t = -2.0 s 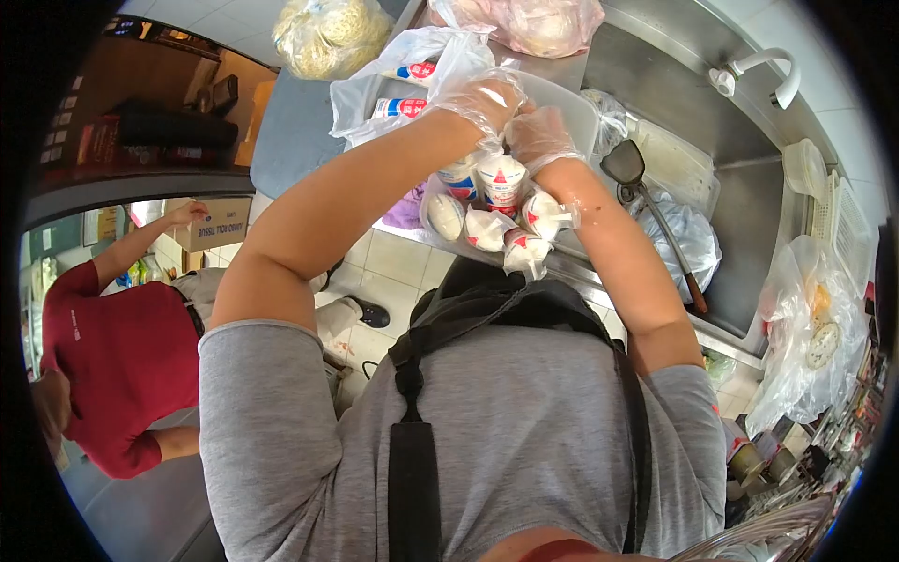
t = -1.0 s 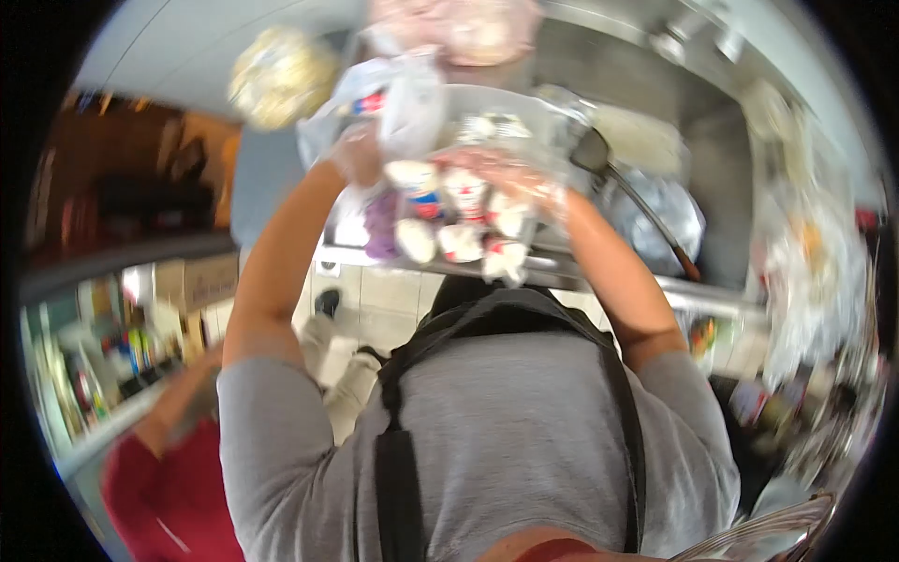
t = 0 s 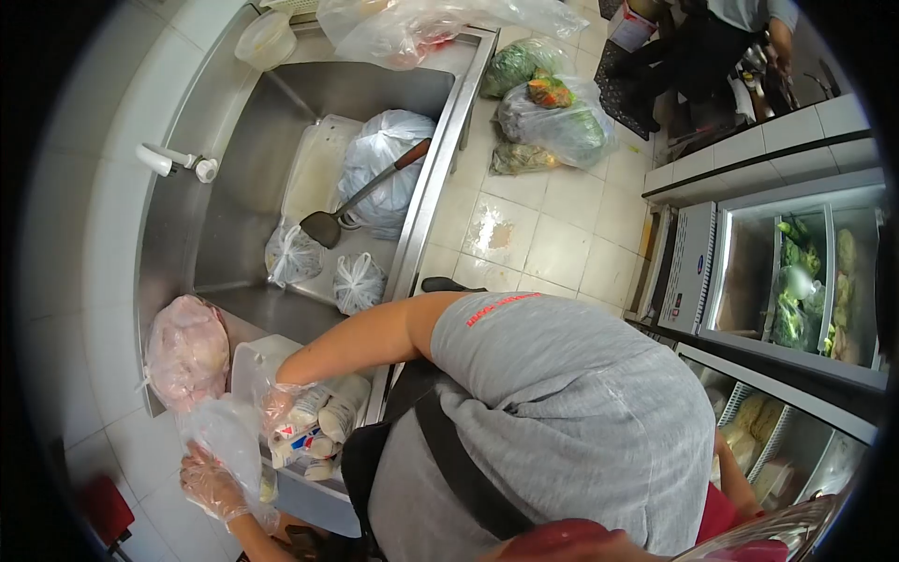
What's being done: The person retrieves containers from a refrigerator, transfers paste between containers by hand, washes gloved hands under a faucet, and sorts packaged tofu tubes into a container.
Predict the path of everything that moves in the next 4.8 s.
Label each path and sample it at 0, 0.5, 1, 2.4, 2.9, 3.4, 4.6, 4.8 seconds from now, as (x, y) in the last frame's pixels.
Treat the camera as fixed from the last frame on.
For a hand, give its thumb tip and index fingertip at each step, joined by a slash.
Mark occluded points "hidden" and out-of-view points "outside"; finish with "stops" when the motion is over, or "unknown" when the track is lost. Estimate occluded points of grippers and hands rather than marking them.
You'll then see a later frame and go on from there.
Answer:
white plastic bag: (225, 438) (223, 428) (241, 457) (244, 464) stops
left hand: (211, 463)/(188, 444) (196, 455)/(168, 443) (191, 459)/(172, 438) (261, 376)/(245, 364) (263, 371)/(260, 364) (255, 359)/(236, 357) (287, 357)/(276, 350) (299, 397)/(297, 386)
right hand: (272, 437)/(276, 443) (277, 438)/(275, 443) (282, 436)/(284, 439) (225, 367)/(222, 361) (234, 370)/(231, 373) (234, 359)/(229, 366) (253, 358)/(254, 353) (254, 361)/(253, 351)

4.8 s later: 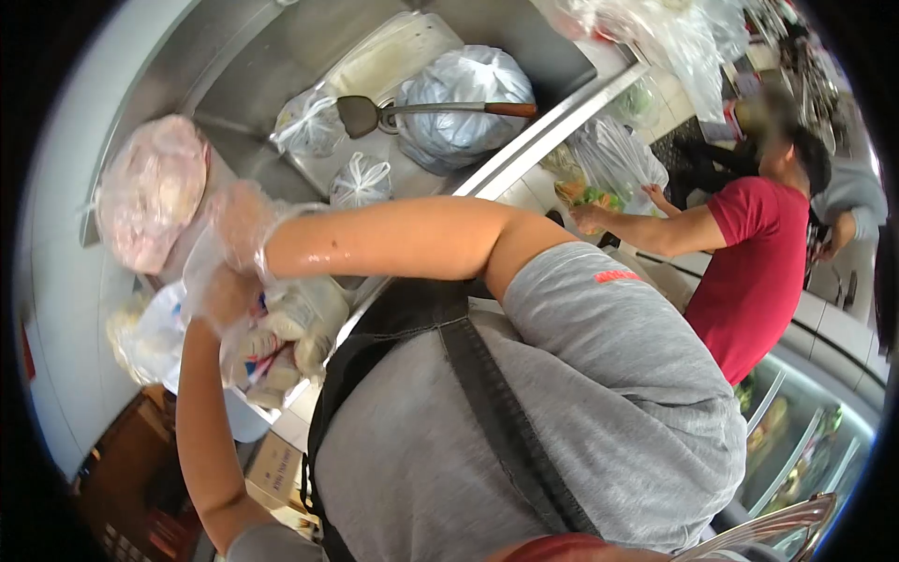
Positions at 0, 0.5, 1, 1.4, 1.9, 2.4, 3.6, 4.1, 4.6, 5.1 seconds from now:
white plastic bag: (162, 337) (162, 337) (162, 337) (162, 337) (162, 337) (162, 337) (162, 337) (162, 337) (207, 361) (193, 324)
tofu tube: (174, 330) (174, 330) (174, 330) (174, 330) (174, 330) (191, 282) (218, 293) (224, 308) stops
left hand: (260, 291)/(260, 275) (247, 285)/(244, 269) (247, 300)/(244, 292) (247, 300)/(243, 287) (144, 361)/(149, 358) (205, 285)/(187, 281) (212, 268)/(204, 257) (153, 330)/(152, 327) (208, 343)/(207, 343) (203, 295)/(199, 303)
right hand: (231, 233)/(234, 220) (238, 272)/(234, 265) (246, 273)/(240, 262) (253, 273)/(245, 265) (241, 279)/(219, 282) (242, 274)/(218, 278) (231, 270)/(187, 259) (233, 266)/(211, 258) (193, 276)/(177, 290) (169, 312)/(177, 291)

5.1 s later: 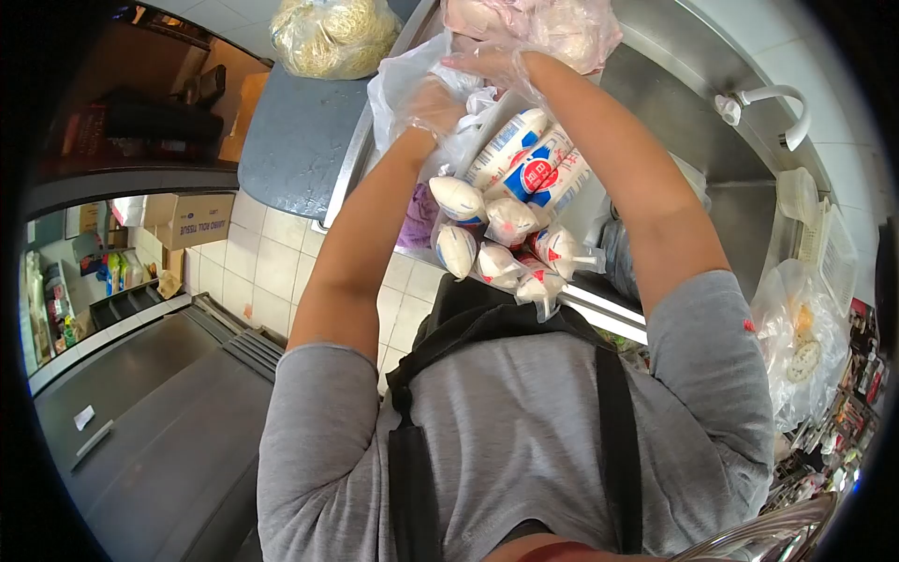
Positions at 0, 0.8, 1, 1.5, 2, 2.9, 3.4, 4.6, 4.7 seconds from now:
white plastic bag: (426, 96) (426, 93) (427, 90) (406, 103) (426, 103) (433, 89) (433, 89) (424, 95) (424, 97)
tofu tube: hidden (449, 93) (441, 104) (436, 125) (433, 41) (567, 186) (560, 175) (517, 157) (515, 158)
left hand: (467, 103)/(444, 94) (466, 106)/(448, 70) (466, 119)/(445, 84) (453, 144)/(440, 118) outside (603, 185)/(590, 136) (540, 146)/(552, 89) (415, 152)/(415, 112) (415, 153)/(415, 119)
right hand: (447, 65)/(460, 67) (460, 43)/(445, 42) (456, 48)/(443, 51) (433, 49)/(424, 59) (488, 1)/(484, 8) (607, 152)/(608, 122) (597, 163)/(585, 124) (537, 164)/(501, 160) (541, 181)/(497, 168)

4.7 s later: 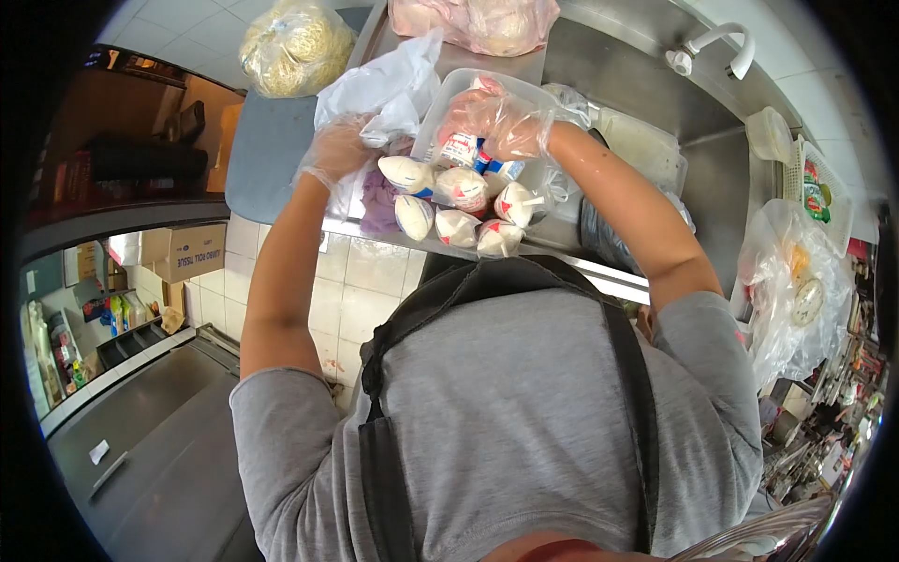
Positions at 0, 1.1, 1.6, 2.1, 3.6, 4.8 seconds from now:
white plastic bag: (379, 96) (715, 177) stops
tofu tube: (457, 228) (457, 228) (457, 228) (457, 228) (520, 109) (644, 155)
tofu tube: (515, 204) (515, 204) (516, 205) (574, 163) (585, 120) (655, 193)
left hand: (377, 145)/(374, 116) (419, 203)/(434, 167) (425, 201)/(433, 177) (394, 198)/(424, 163) (495, 88)/(524, 53) (488, 141)/(503, 135)
right hand: (490, 148)/(447, 142) (532, 226)/(523, 174) (519, 221)/(502, 195) (568, 186)/(561, 135) (607, 81)/(574, 76) (711, 188)/(672, 125)

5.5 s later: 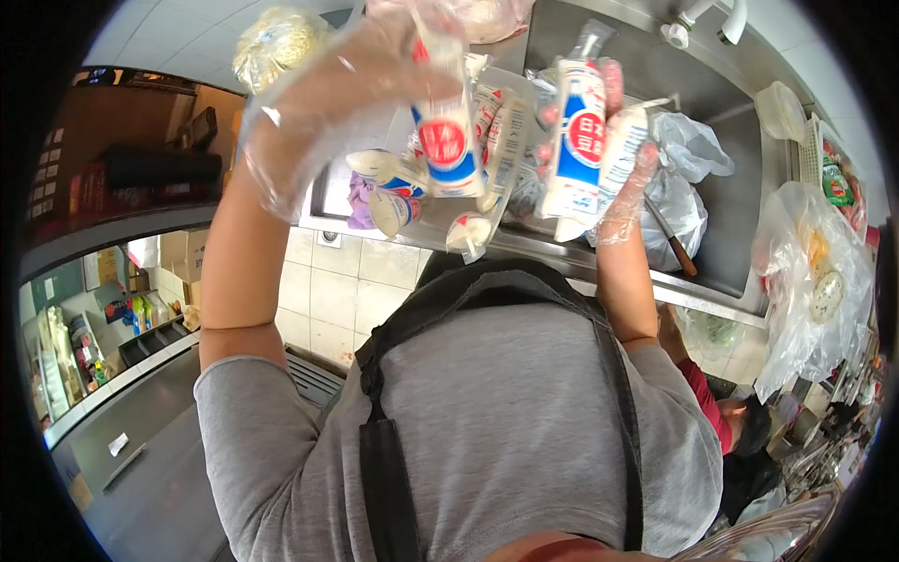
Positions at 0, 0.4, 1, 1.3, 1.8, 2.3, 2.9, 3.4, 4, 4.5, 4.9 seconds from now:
tofu tube: (391, 211) (391, 211) (391, 211) (391, 211) (391, 211) (391, 211) (380, 192) (415, 113) (393, 104) stops
tofu tube: (389, 171) hidden hidden hidden (413, 188) (445, 145) (429, 119) stops
tofu tube: (579, 138) (486, 150) (572, 139) (595, 143) (597, 143) (612, 145) (624, 151) (616, 147) (618, 151) (620, 149) (624, 147)
tofu tube: (445, 119) (529, 127) (627, 147) (645, 154) (646, 155) (658, 160) (671, 170) (664, 164) (667, 172) stops
tofu tube: (469, 233) (469, 233) (469, 233) (469, 233) (469, 233) (469, 233) (469, 233) (469, 233) (459, 204) (447, 187) (469, 103)
tofu tube: (610, 171) (507, 210) (576, 229) (592, 230) (592, 232) (604, 229) stops
tofu tube: hidden hidden (466, 100) (495, 140) (464, 137) stops
left hand: (455, 108)/(450, 69) (516, 80)/(523, 55) (476, 131)/(447, 84) (518, 147)/(485, 105) (406, 187)/(403, 175) (446, 122)/(448, 105) (393, 222)/(396, 177) (442, 87)/(427, 53) (516, 197)/(514, 168) (461, 223)/(469, 189) (498, 95)/(478, 64)
right hand: (666, 153)/(601, 67) (552, 89)/(506, 86) (671, 144)/(585, 90) (682, 147)/(600, 95) (681, 146)/(605, 95) (688, 144)/(619, 98) (697, 148)/(634, 105) (689, 154)/(620, 104) (691, 160)/(627, 109) stops

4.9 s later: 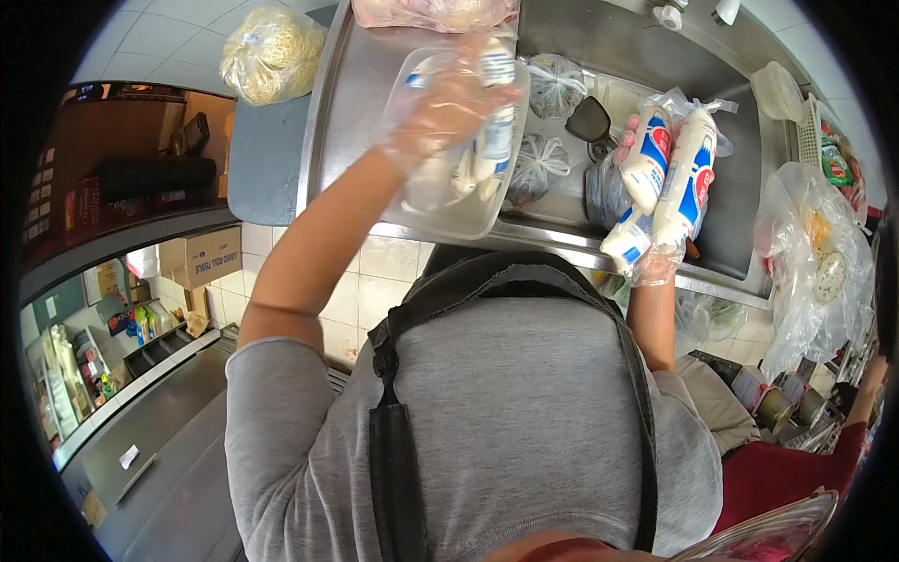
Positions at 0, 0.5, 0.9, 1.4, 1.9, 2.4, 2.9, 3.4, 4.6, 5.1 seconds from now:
clear plastic container: (452, 143) (452, 143) (439, 145) (441, 156) (467, 161) (475, 162) (472, 170) (455, 174) stops
tofu tube: (648, 157) (645, 158) (645, 149) (646, 145) (640, 141) (634, 135) (611, 120) (438, 114) (419, 236) (423, 169)
tofu tube: (685, 178) (682, 180) (684, 171) (683, 171) (682, 161) (677, 153) (660, 135) (412, 197) (398, 165) (382, 148)
tofu tube: (494, 112) (488, 117) (505, 185) stops
tofu tube: (628, 239) (625, 240) (625, 231) (628, 227) (629, 223) (626, 221) (613, 214) (468, 203) (466, 169) (475, 158)
left hand: (521, 102)/(496, 65) (516, 103)/(483, 78) (543, 118)/(504, 111) (523, 127)/(499, 90) (477, 130)/(469, 107) (506, 110)/(492, 110) (504, 110)/(501, 100) (442, 180)/(418, 138) (429, 134)/(408, 99) (406, 101)/(391, 80)
right hand: (715, 166)/(653, 117) (689, 144)/(643, 121) (706, 153)/(656, 108) (711, 160)/(649, 107) (710, 146)/(643, 96) (699, 131)/(628, 89) (699, 128)/(613, 76) (435, 141)/(434, 124) (439, 281)/(396, 236) (435, 263)/(400, 235)

